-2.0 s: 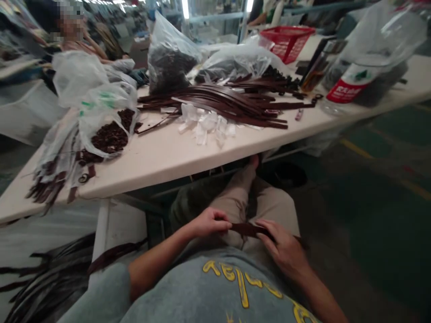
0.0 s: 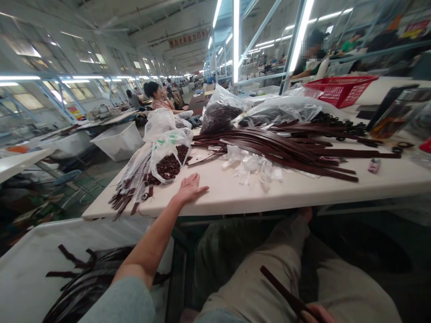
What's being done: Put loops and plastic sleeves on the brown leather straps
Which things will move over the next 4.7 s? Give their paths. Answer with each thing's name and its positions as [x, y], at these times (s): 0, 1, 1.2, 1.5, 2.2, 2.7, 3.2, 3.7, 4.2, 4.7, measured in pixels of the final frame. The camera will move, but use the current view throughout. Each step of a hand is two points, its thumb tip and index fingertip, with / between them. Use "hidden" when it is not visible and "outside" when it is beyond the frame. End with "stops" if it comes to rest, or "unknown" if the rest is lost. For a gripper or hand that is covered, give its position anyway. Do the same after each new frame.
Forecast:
brown leather strap: hidden hidden hidden hidden [324, 320] outside outside outside [335, 313] [330, 307]
clear plastic sleeve: hidden hidden hidden hidden [246, 175] [245, 194] [244, 196] [249, 196] stops
left hand: [207, 187]/[199, 176] [191, 174]/[191, 180] [221, 180]/[222, 178] [244, 184]/[244, 181] [242, 192]/[242, 196] [244, 227]/[242, 227] [247, 219]/[243, 223] [255, 222]/[248, 224] [256, 220]/[252, 223] [257, 221]/[253, 224]

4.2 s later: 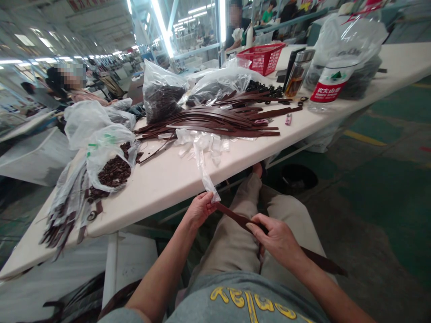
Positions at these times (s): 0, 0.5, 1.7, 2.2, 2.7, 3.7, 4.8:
brown leather strap: [273, 234] [270, 232] hidden [257, 238] [258, 243] [264, 248] [281, 249]
clear plastic sleeve: [205, 176] [206, 176] [223, 199] [233, 209] [237, 217] [246, 234] [267, 242]
left hand: [214, 191]/[213, 195] [215, 192]/[214, 195] [241, 213]/[244, 215] [243, 217]/[247, 218] unknown
right hand: [248, 224]/[250, 230] [244, 216]/[247, 224] unknown

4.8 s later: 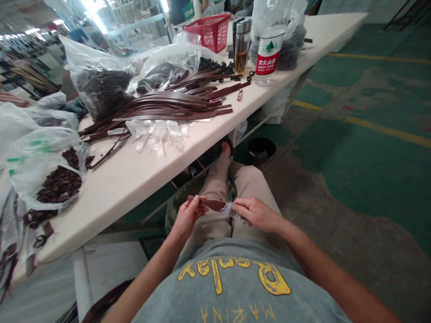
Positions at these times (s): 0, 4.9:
left hand: [202, 198]/[207, 201] [32, 227]/[31, 221]

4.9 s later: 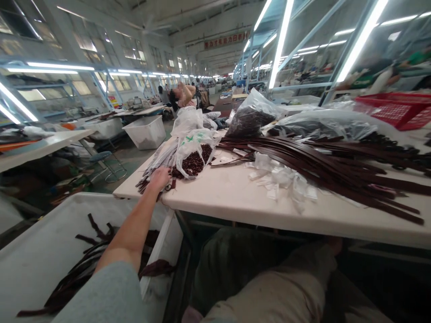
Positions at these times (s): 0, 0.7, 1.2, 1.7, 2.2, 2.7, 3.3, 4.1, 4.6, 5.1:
small brown leather loop: hidden [195, 169] [301, 279] outside outside outside outside outside outside outside
left hand: [171, 177]/[171, 174] [195, 174]/[195, 168] [300, 272]/[304, 277] outside outside outside outside outside outside outside

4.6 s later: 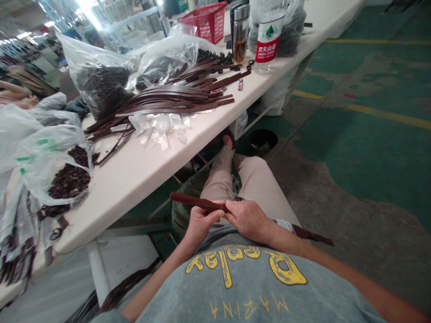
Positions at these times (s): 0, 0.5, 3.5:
brown leather strap: [249, 216] [246, 208] hidden
left hand: [222, 211]/[221, 204] [215, 199]/[221, 194] [176, 155]/[179, 157]
right hand: [221, 213]/[226, 212] [222, 210]/[224, 203] [242, 187]/[242, 191]

